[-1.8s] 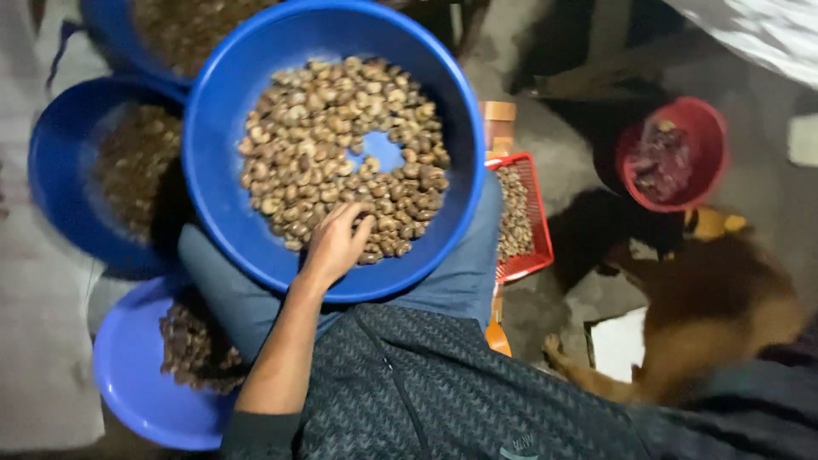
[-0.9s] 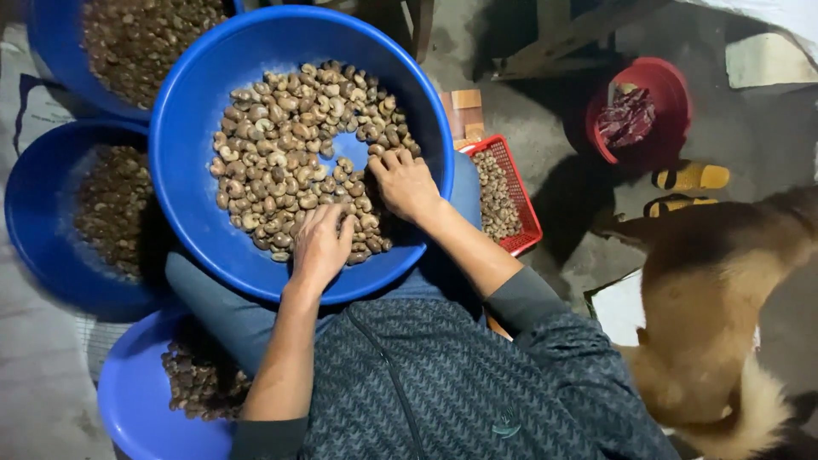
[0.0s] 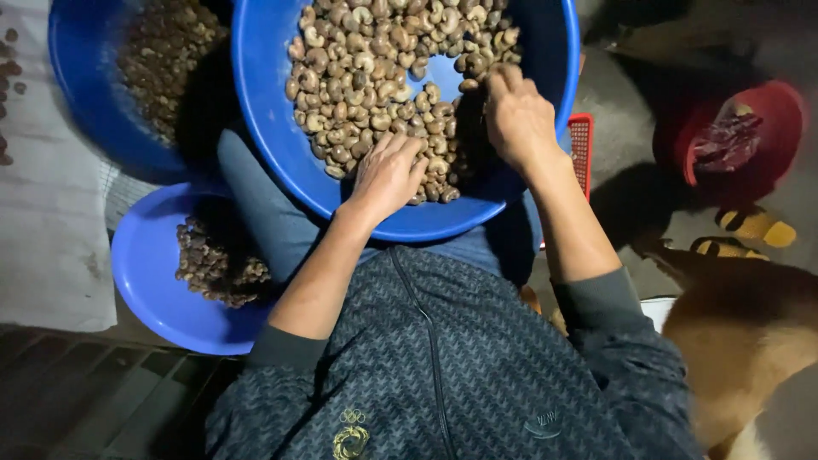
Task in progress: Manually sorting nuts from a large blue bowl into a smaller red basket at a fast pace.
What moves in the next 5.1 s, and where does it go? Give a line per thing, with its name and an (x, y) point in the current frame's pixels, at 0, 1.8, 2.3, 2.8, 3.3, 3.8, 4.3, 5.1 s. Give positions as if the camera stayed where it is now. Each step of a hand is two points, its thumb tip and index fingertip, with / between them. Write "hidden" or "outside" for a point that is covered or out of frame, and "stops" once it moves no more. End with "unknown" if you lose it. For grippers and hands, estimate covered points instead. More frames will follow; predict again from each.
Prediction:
left hand: (421, 160)/(420, 147) (384, 162)/(380, 153) (384, 162)/(378, 153) (403, 156)/(396, 149) (411, 153)/(404, 145) (415, 153)/(409, 144) (413, 152)/(407, 141) (412, 138)/(416, 124)
right hand: (492, 106)/(492, 77) outside unknown

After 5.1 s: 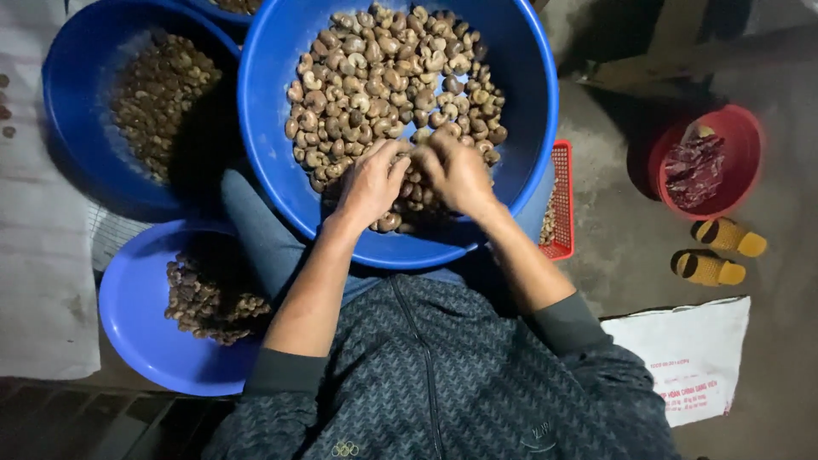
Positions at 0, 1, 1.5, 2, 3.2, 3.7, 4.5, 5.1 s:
handful of cashew nuts: hidden hidden hidden hidden (525, 181) (540, 231) hidden hidden
left hand: (402, 164)/(406, 150) (384, 165)/(393, 158) (385, 146)/(390, 151) (411, 131)/(416, 134) (455, 131)/(459, 131) (484, 107)/(486, 107) (417, 88)/(435, 99) (419, 134)/(418, 130)
right hand: (422, 152)/(429, 150) (442, 96)/(445, 83) (398, 173)/(408, 145) (435, 212)/(440, 191) (528, 172)/(525, 150) (564, 202)/(544, 203) (398, 265)/(407, 263) (445, 125)/(443, 112)

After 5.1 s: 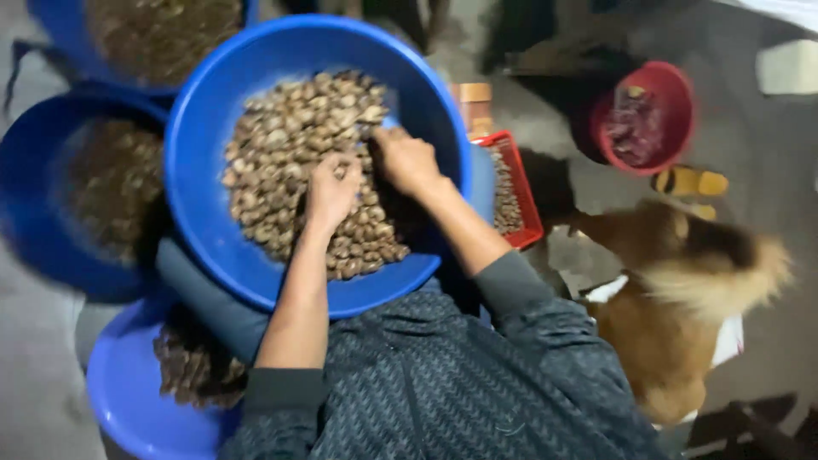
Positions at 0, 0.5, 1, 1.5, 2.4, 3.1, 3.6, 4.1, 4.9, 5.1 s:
handful of cashew nuts: hidden (382, 151) (404, 137) (434, 129) (418, 142) (434, 147) (422, 152) (399, 131) (400, 146) (409, 146)
left hand: (357, 166)/(357, 162) (360, 179)/(358, 162) (350, 154)/(344, 152) (337, 146)/(343, 139) (346, 142)/(351, 140) (363, 148)/(359, 133) (355, 147)/(354, 138) (314, 136)/(330, 144) (330, 133)/(339, 140) (339, 128)/(347, 133)
right hand: (383, 151)/(378, 139) (376, 145)/(375, 145) (406, 105)/(396, 111) (437, 101)/(426, 94) (398, 131)/(401, 123) (419, 129)/(428, 126) (400, 145)/(412, 129) (393, 110)/(382, 105) (375, 140)/(385, 121) (385, 138)/(400, 124)

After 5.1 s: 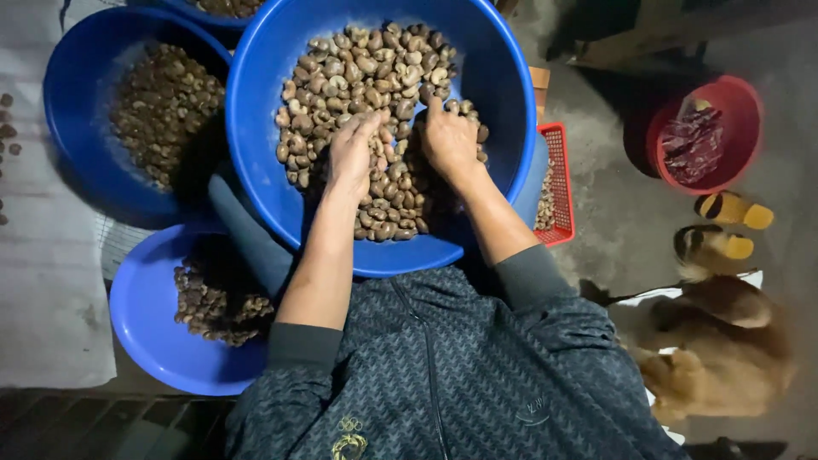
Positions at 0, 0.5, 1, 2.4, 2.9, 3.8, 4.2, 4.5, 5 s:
handful of cashew nuts: (444, 138) (492, 140) (558, 150) (550, 152) (540, 161) (358, 194) (367, 216) (493, 192) (561, 211)
left hand: (377, 113)/(384, 119) (394, 108)/(399, 112) (441, 111)/(443, 103) (457, 126)/(458, 115) (452, 115)/(451, 98) (377, 182)/(369, 175) (384, 204)/(382, 198) (356, 195)/(357, 188) (416, 195)/(420, 192)
right hand: (421, 127)/(436, 115) (507, 106)/(497, 108) (594, 123)/(569, 145) (583, 121)/(557, 141) (566, 130)/(542, 150) (369, 175)/(350, 189) (384, 173)/(368, 191) (502, 151)/(493, 171) (582, 188)/(570, 196)

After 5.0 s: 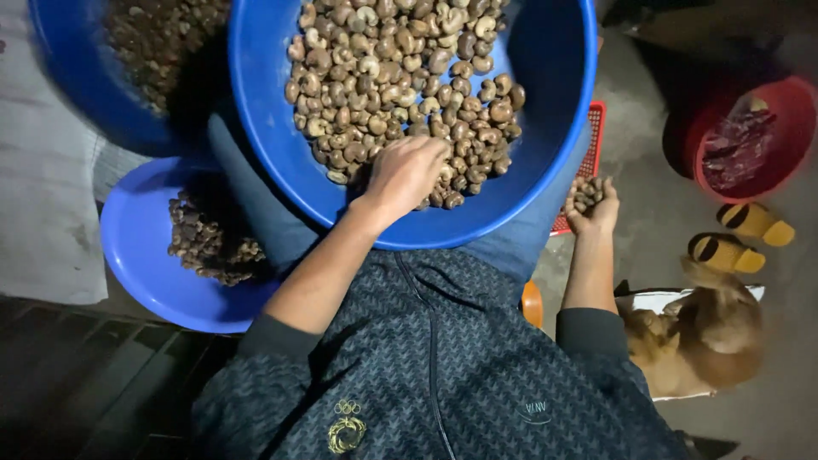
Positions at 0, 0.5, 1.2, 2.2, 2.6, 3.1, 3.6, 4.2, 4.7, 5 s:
handful of cashew nuts: hidden hidden hidden (459, 118) (463, 107) (404, 120) (415, 118) (467, 115) (431, 134) (443, 119)
left hand: (440, 152)/(445, 149) (463, 146)/(464, 139) (458, 129)/(454, 125) (488, 105)/(488, 95) (487, 100)/(483, 91) (417, 85)/(424, 98) (420, 104)/(440, 96) (494, 93)/(506, 69) (458, 116)/(464, 115) (468, 102)/(476, 93)
right hand: (613, 174)/(599, 181) (609, 151)/(622, 136) (493, 145)/(499, 139) (666, 122)/(632, 147) (634, 109)/(603, 111) (503, 115)/(510, 108) (578, 80)/(577, 50) (609, 90)/(603, 72) (610, 90)/(603, 74) (608, 92)/(600, 78)

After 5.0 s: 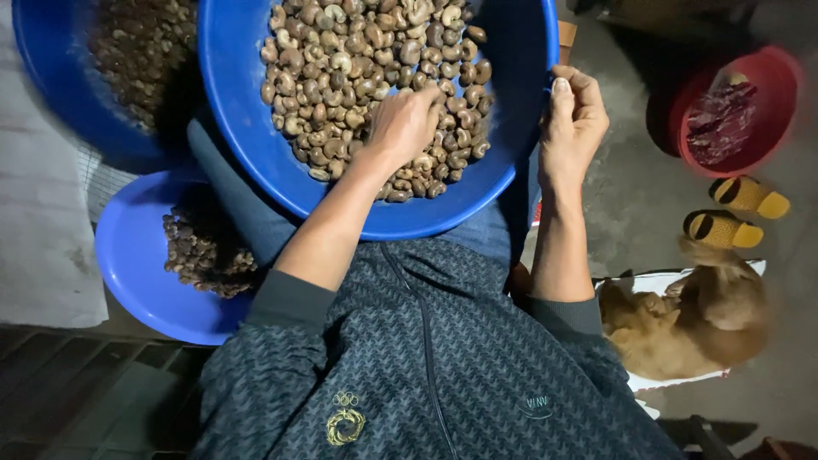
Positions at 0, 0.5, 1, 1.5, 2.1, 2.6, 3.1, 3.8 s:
handful of cashew nuts: (409, 121) (421, 109) (419, 73) (433, 67) (358, 99) (370, 96) stops
left hand: (432, 104)/(439, 94) (442, 98)/(442, 88) (442, 47)/(438, 48) (456, 57)/(448, 56) (356, 74)/(376, 62) (368, 60)/(378, 64) (378, 66)/(388, 69) (382, 69)/(384, 65)
right hand: (561, 84)/(553, 72) (559, 90)/(551, 79) (550, 97)/(542, 85) (522, 96)/(520, 81) (458, 53)/(473, 30) (470, 35)/(465, 29) (477, 27)/(471, 48) (486, 18)/(468, 18)

